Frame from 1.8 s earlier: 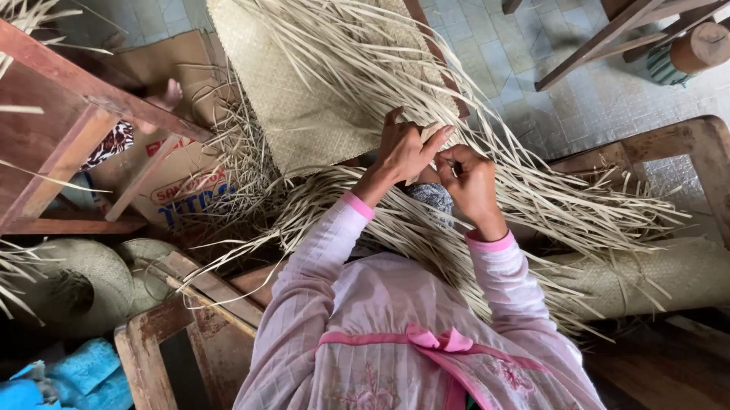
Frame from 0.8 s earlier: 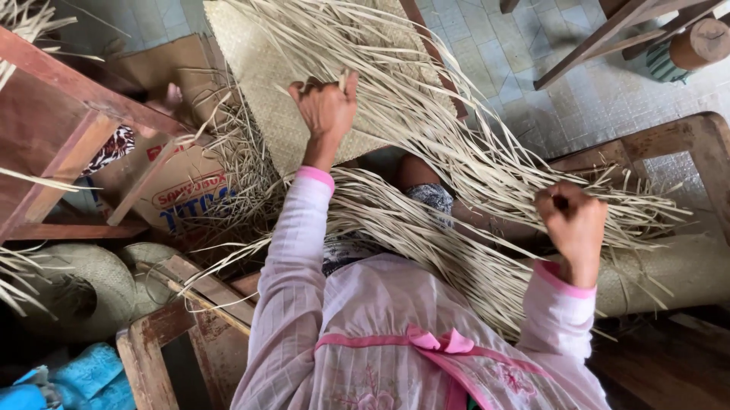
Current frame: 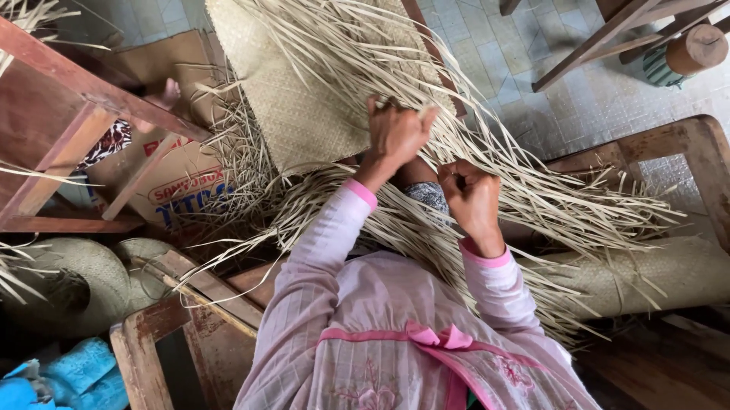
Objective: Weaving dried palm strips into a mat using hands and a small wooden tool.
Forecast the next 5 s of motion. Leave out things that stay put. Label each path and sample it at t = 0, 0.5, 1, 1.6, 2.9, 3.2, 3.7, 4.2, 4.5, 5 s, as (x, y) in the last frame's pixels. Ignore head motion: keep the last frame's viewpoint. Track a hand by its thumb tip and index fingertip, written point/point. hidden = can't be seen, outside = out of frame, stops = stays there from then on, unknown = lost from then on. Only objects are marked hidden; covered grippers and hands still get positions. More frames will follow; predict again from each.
small flat wooden tool: (422, 116) (375, 100) (423, 114) (444, 127) (445, 131) (420, 113) (413, 107) (433, 129) (375, 96) (434, 130)
single dried palm strip: (445, 166) (473, 167) (434, 149) (447, 155) (448, 165) (448, 174) (483, 183) (439, 171) (444, 185) (435, 163)
left hand: (440, 115)/(415, 132) (388, 97)/(371, 118) (432, 117)/(415, 138) (455, 128)/(432, 146) (459, 131)/(435, 147) (434, 112)/(415, 132) (427, 107)/(408, 127) (446, 114)/(427, 150) (391, 92)/(374, 117) (445, 125)/(421, 137)
right hand: (445, 171)/(440, 177) (508, 181)/(506, 194) (454, 148)/(439, 133) (437, 158)/(434, 163) (443, 164)/(443, 177) (455, 188)/(451, 195) (511, 170)/(525, 149) (447, 175)/(440, 189) (483, 202)/(472, 214) (431, 164)/(431, 154)

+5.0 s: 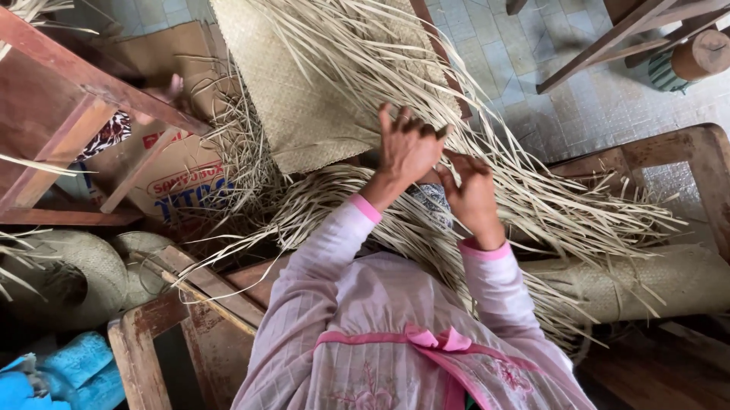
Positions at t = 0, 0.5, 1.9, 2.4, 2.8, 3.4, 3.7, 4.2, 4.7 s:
small flat wooden tool: (440, 132) (389, 113) (359, 123) (397, 143) (373, 122) (428, 140) (440, 162) (437, 151) (350, 98)
single dried palm strip: (440, 165) (431, 172) (431, 209) (431, 161) (429, 170) (442, 166) (443, 181) (440, 185) (427, 204)
left hand: (452, 127)/(427, 139) (406, 110)/(384, 132) (377, 115)/(363, 128) (431, 135)/(427, 143) (402, 110)/(406, 107) (447, 147)/(432, 153) (459, 156)/(439, 163) (455, 153)/(434, 160) (358, 84)/(357, 105)
right hand: (436, 166)/(436, 155) (452, 189)/(447, 196) (476, 173)/(468, 175) (429, 161)/(430, 166) (442, 177)/(436, 185) (442, 167)/(439, 174) (425, 177)/(425, 184) (433, 182)/(437, 189) (462, 216)/(468, 231)

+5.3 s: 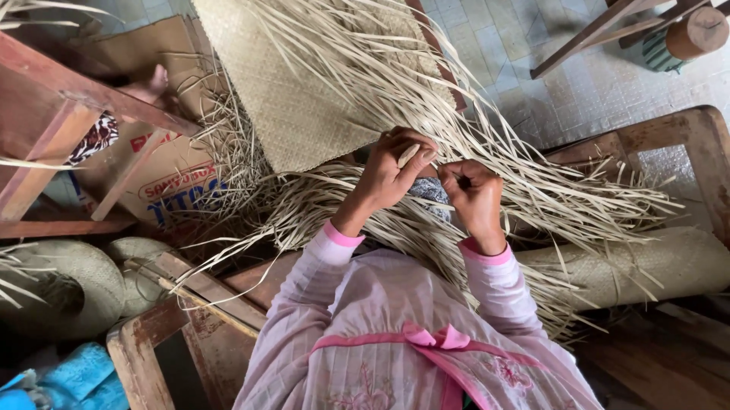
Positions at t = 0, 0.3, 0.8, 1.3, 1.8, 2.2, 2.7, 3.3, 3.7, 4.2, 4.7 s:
small flat wooden tool: (407, 156) (388, 130) (439, 160) (373, 120) (423, 152) (370, 108) (441, 157) (356, 106) (395, 124) (451, 165) (384, 133)
single dried palm strip: (437, 169) (440, 206) (447, 180) (428, 187) (440, 168) (441, 207) (452, 184) (440, 206) (444, 206) (461, 183) (458, 210)
left hand: (433, 153)/(429, 161) (391, 130)/(391, 126) (460, 156)/(436, 166) (393, 108)/(376, 133) (448, 149)/(448, 141) (389, 97)/(374, 109) (467, 152)/(447, 165) (369, 91)/(362, 92) (419, 115)/(400, 131) (475, 163)/(454, 168) (404, 95)/(391, 111)
right hand: (442, 173)/(440, 174) (450, 180)/(446, 179) (440, 181)/(443, 186) (447, 205)/(445, 212) (437, 167)/(437, 168) (475, 177)/(474, 177) (455, 185)/(452, 193) (470, 188)/(469, 190) (463, 185)/(461, 185) (458, 187)/(457, 191) (485, 228)/(486, 236)

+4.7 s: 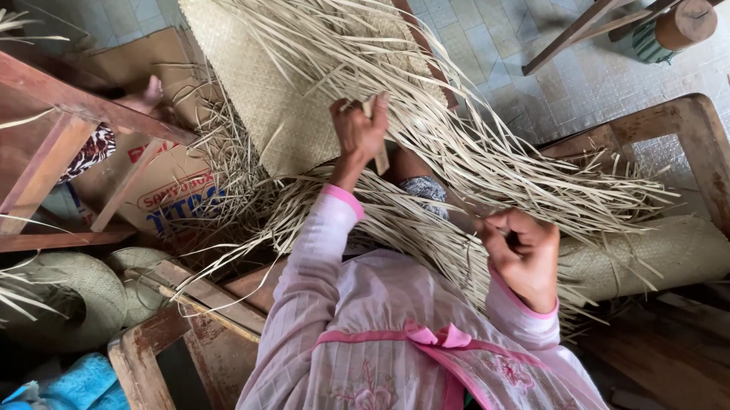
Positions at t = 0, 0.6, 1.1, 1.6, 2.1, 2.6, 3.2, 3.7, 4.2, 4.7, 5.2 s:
small flat wooden tool: (375, 134) (423, 150) (357, 93) (451, 162) (326, 92) (392, 125) (449, 161) (393, 138) (353, 118) (373, 120) (387, 209)
single dried palm strip: (451, 207) (440, 167) (442, 203) (462, 184) (489, 193) (451, 204) (463, 179) (444, 185) (453, 198) (466, 194) (527, 225)
left hand: (393, 96)/(381, 112) (451, 149)/(431, 159) (378, 83)/(360, 92) (475, 158)/(455, 163) (337, 71)/(325, 82) (423, 112)/(399, 129) (472, 157)/(461, 160) (415, 110)/(398, 127) (371, 101)/(375, 101) (400, 108)/(397, 114) (372, 264)/(392, 213)
right hand: (476, 224)/(478, 232) (439, 170)/(439, 169) (476, 183)/(475, 181) (459, 190)/(458, 194) (532, 229)/(533, 239) (472, 183)/(469, 180) (455, 184)/(454, 189) (461, 203)/(459, 210) (486, 183)/(486, 182) (484, 203)/(479, 203) (546, 208)/(544, 202)

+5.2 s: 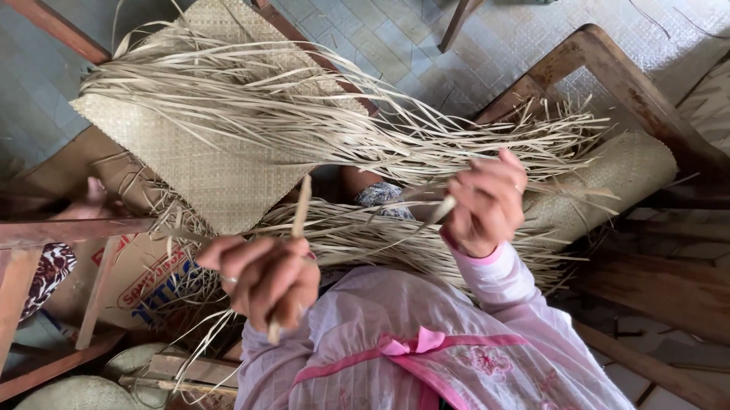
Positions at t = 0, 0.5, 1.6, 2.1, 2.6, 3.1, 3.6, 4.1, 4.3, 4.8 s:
small flat wooden tool: (290, 253) (240, 225) (297, 152) (294, 147) (361, 172) (244, 128) (308, 145) (372, 168) (367, 166) (295, 134)
single dried palm strip: (440, 213) (528, 215) (468, 212) (370, 209) (378, 188) (380, 192) (380, 208) (390, 179) (387, 184) (387, 203)
left hand: (287, 313)/(300, 253) (213, 234)/(255, 225) (315, 138)/(317, 157) (307, 133)/(295, 143) (377, 165)/(366, 172) (255, 109)/(247, 132) (332, 126)/(324, 147) (392, 162)/(382, 165) (387, 160)/(376, 168) (310, 115)/(306, 138)
right hand: (449, 193)/(448, 186) (588, 204)/(594, 186) (471, 157)/(456, 141) (377, 185)/(373, 183) (375, 191)/(379, 195) (415, 207)/(412, 209) (389, 182)/(386, 182) (390, 176)/(391, 177) (387, 183)/(387, 183) (403, 217)/(402, 224)

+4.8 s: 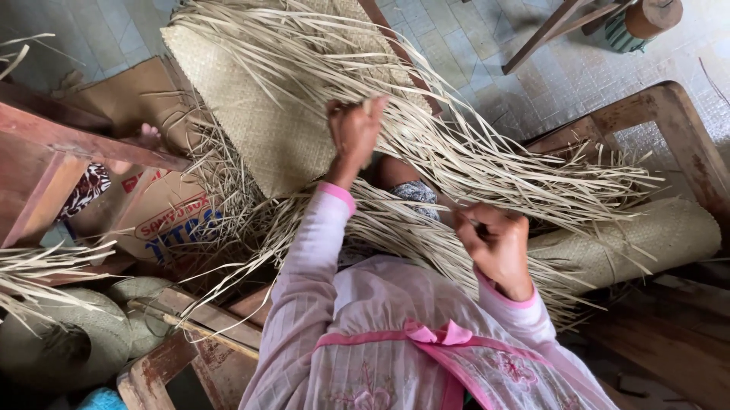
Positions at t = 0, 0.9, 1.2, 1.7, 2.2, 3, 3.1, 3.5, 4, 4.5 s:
small flat wooden tool: (367, 114) (376, 124) (431, 161) (411, 141) (355, 122) (419, 168) (414, 169) (442, 155) (413, 125) (370, 123)
single dried palm strip: (443, 203) (434, 207) (442, 182) (431, 183) (437, 206) (466, 157) (504, 156) (515, 167) (478, 182) (474, 155)
left hand: (389, 99)/(375, 121) (403, 111)/(387, 121) (455, 161)/(436, 164) (435, 134)/(422, 137) (376, 92)/(365, 113) (436, 134)/(437, 161) (432, 136)/(432, 163) (467, 149)/(462, 161) (432, 110)/(418, 135) (395, 114)/(385, 117)
right hand: (459, 219)/(457, 225) (453, 180)/(451, 181) (439, 184)/(439, 186) (438, 189)/(436, 196) (464, 184)/(462, 182) (453, 160)/(452, 165) (487, 155)/(483, 163) (468, 165)/(470, 168) (465, 173)/(463, 179) (484, 132)/(484, 136)

